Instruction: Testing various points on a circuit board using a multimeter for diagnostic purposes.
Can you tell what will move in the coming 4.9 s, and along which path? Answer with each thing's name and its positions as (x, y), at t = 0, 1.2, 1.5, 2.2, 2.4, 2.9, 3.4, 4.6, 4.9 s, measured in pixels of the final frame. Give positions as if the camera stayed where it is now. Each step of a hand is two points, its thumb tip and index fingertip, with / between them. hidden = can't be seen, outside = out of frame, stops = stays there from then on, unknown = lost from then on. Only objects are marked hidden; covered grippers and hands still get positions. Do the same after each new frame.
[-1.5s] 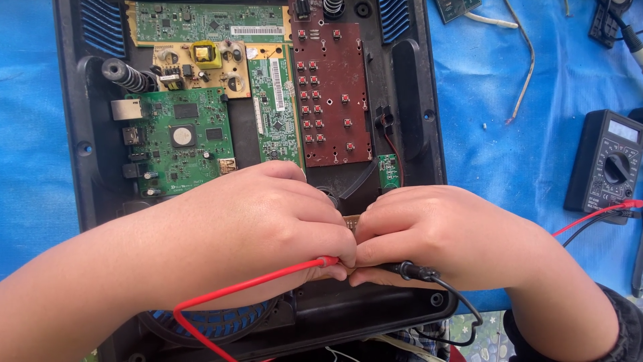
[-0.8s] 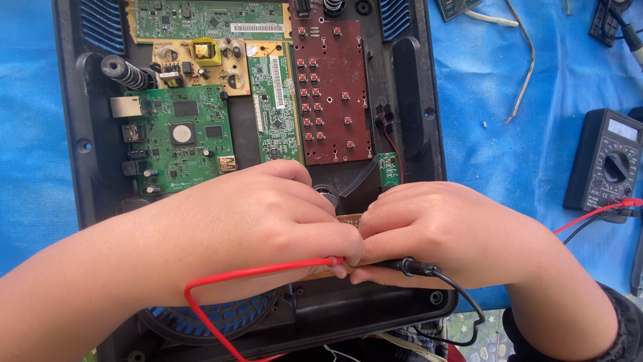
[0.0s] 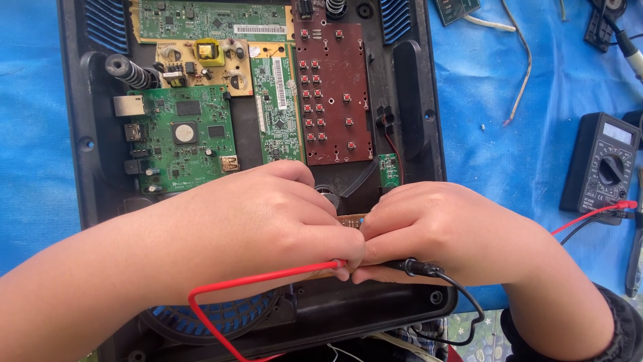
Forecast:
red multimeter probe: (339, 263) (344, 266) (343, 255) (345, 257) (346, 258) (344, 264) (316, 251) (316, 245) (316, 242)
black multimeter probe: (408, 266) (402, 254) (405, 253) (401, 258) (400, 262) (400, 264) (403, 262) (391, 269) (390, 267)
left hand: (337, 263)/(336, 266) (337, 244)/(329, 256) (348, 264)/(335, 259) (342, 258)/(318, 259) (336, 249)/(321, 255) (329, 246)/(324, 258) (321, 274)/(306, 270) (316, 256)/(302, 259) (318, 249)/(309, 257)
right hand: (362, 275)/(345, 271) (355, 265)/(361, 257) (359, 270)/(359, 255) (355, 270)/(351, 257) (357, 274)/(345, 262) (354, 267)/(361, 258) (358, 267)/(364, 261) (350, 294)/(352, 260) (349, 290)/(350, 257)

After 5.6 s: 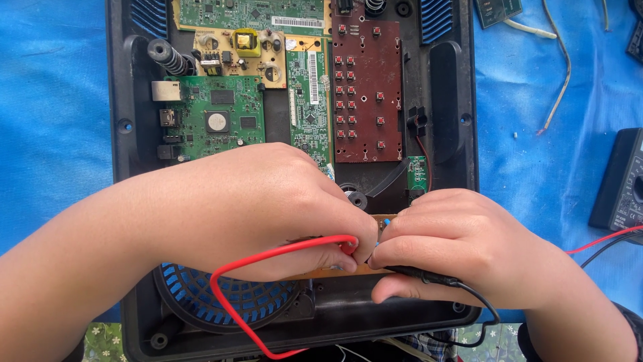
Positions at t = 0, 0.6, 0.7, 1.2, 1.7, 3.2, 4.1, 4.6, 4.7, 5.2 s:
red multimeter probe: (349, 245) (346, 232) (345, 236) (346, 243) (348, 241) (348, 234) (351, 238) (350, 238) (350, 239) (351, 252)
left hand: (352, 259)/(334, 261) (341, 251)/(341, 256) (339, 255)/(328, 262) (345, 261)/(333, 264) (347, 256)/(332, 262) (346, 252)/(335, 258) (349, 263)/(334, 259) (349, 263)/(328, 257) (350, 264)/(330, 260) (346, 267)/(331, 278)
right hand: (375, 295)/(376, 263) (376, 297)/(375, 266) (375, 300)/(372, 267) (375, 300)/(372, 270) (376, 301)/(370, 268) (376, 292)/(367, 257) (376, 294)/(360, 259) (373, 293)/(360, 257) (375, 293)/(361, 260) (374, 301)/(356, 270)

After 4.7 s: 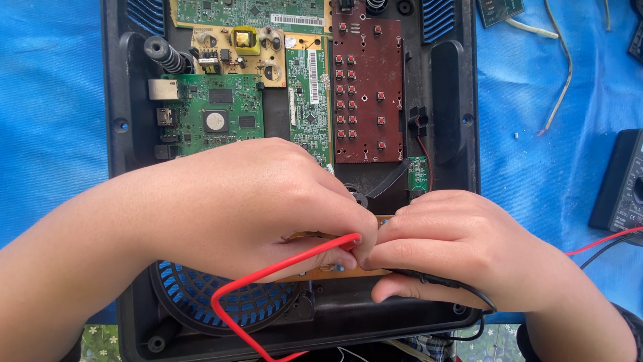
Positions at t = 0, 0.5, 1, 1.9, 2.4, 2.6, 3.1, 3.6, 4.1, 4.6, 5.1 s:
red multimeter probe: (352, 241) (352, 254) (351, 257) (343, 251) (318, 229) (318, 228) (318, 226) (319, 229) (320, 232) stops
black multimeter probe: (422, 277) (421, 282) (426, 286) (443, 241) (387, 250) (383, 252) (380, 253) (381, 260) stops
left hand: (351, 266)/(331, 262) (348, 269)/(332, 280) (337, 261)/(325, 277) (347, 293)/(339, 294) (320, 260)/(330, 269) (322, 257)/(326, 269) (324, 256)/(330, 265) (316, 256)/(323, 269) (319, 261)/(324, 274) (322, 265)/(324, 275) (324, 266)/(324, 273)
right hand: (376, 296)/(362, 262) (375, 303)/(357, 272) (375, 303)/(364, 276) (416, 281)/(397, 263) (343, 262)/(354, 259) (338, 258)/(353, 256) (336, 260)/(347, 253) (335, 274)/(346, 261) (334, 276)/(350, 260) (335, 278)/(351, 262) (334, 284)/(348, 260)

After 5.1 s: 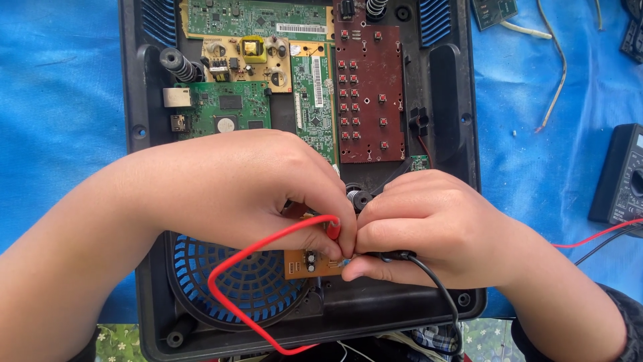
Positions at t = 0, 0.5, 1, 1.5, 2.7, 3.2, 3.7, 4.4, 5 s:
red multimeter probe: (334, 228) (333, 226) (334, 224) (332, 231) (344, 255) (341, 258) stops
black multimeter probe: (390, 254) (391, 255) (390, 252) (389, 256) (408, 281) (406, 282) (404, 280) (406, 277) (422, 268)
left hand: (337, 257)/(336, 265) (334, 253)/(338, 266) (333, 250)/(337, 263) (333, 259)/(339, 274) (338, 264)/(330, 281) (335, 261)/(327, 284) (332, 262)/(330, 288) (333, 264)/(332, 286) (348, 286)/(349, 300)
right hand: (346, 275)/(358, 253) (346, 278)/(358, 255) (348, 273)/(358, 254) (347, 279)/(358, 260) (357, 291)/(388, 272) (354, 294)/(372, 273) (351, 295)/(377, 271) (353, 296)/(376, 271) (371, 290)/(373, 263)

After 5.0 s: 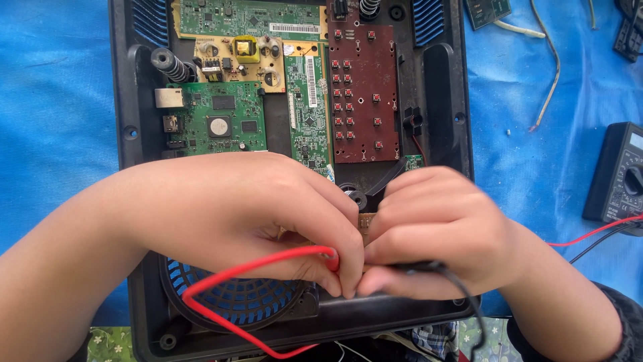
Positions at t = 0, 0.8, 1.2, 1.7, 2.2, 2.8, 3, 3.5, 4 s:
red multimeter probe: (331, 258) (341, 221) (341, 231) (341, 229) (341, 228) (339, 220) stops
black multimeter probe: (414, 266) (417, 216) (406, 217) (401, 213) (402, 212) (404, 209) (406, 209) (400, 210) (398, 206)
left hand: (339, 286)/(340, 299) (354, 236)/(345, 231) (355, 233)/(347, 244) (351, 227)/(346, 241) (355, 239)/(349, 241) (351, 236)/(342, 241) (353, 238)/(348, 242) stops
right hand: (363, 289)/(366, 262) (366, 197)/(396, 215) (358, 206)/(394, 220) (356, 202)/(388, 220) (356, 204)/(382, 219) (360, 200)/(372, 223) (360, 201)/(374, 223) (356, 204)/(371, 226) (355, 205)/(366, 225)

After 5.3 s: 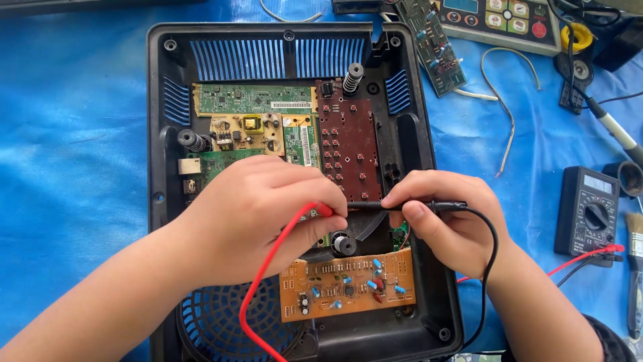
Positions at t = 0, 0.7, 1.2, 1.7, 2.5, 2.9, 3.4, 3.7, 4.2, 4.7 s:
red multimeter probe: (323, 209) (366, 235) (372, 230) (377, 244) (372, 242) (371, 237) (370, 235) (371, 235) (373, 232) (376, 237)
black multimeter probe: (407, 205) (451, 202) (439, 190) (424, 190) (421, 191) (418, 193) (418, 192) (419, 192) stops
left hand: (343, 220)/(333, 216) (382, 246)/(382, 244) (372, 222)/(386, 225) (384, 221)/(390, 231) (368, 228)/(390, 234) (366, 220)/(392, 228) (365, 219)/(393, 228) (367, 218)/(394, 228) (369, 216)/(390, 222) (375, 211)/(378, 225)
right hand: (407, 204)/(387, 207) (414, 193)/(431, 213) (407, 175)/(422, 193) (397, 176)/(413, 193) (396, 175)/(413, 196) (393, 176)/(417, 199) (393, 175)/(413, 198) (393, 176)/(410, 196) (397, 168)/(417, 191) (397, 171)/(415, 191)

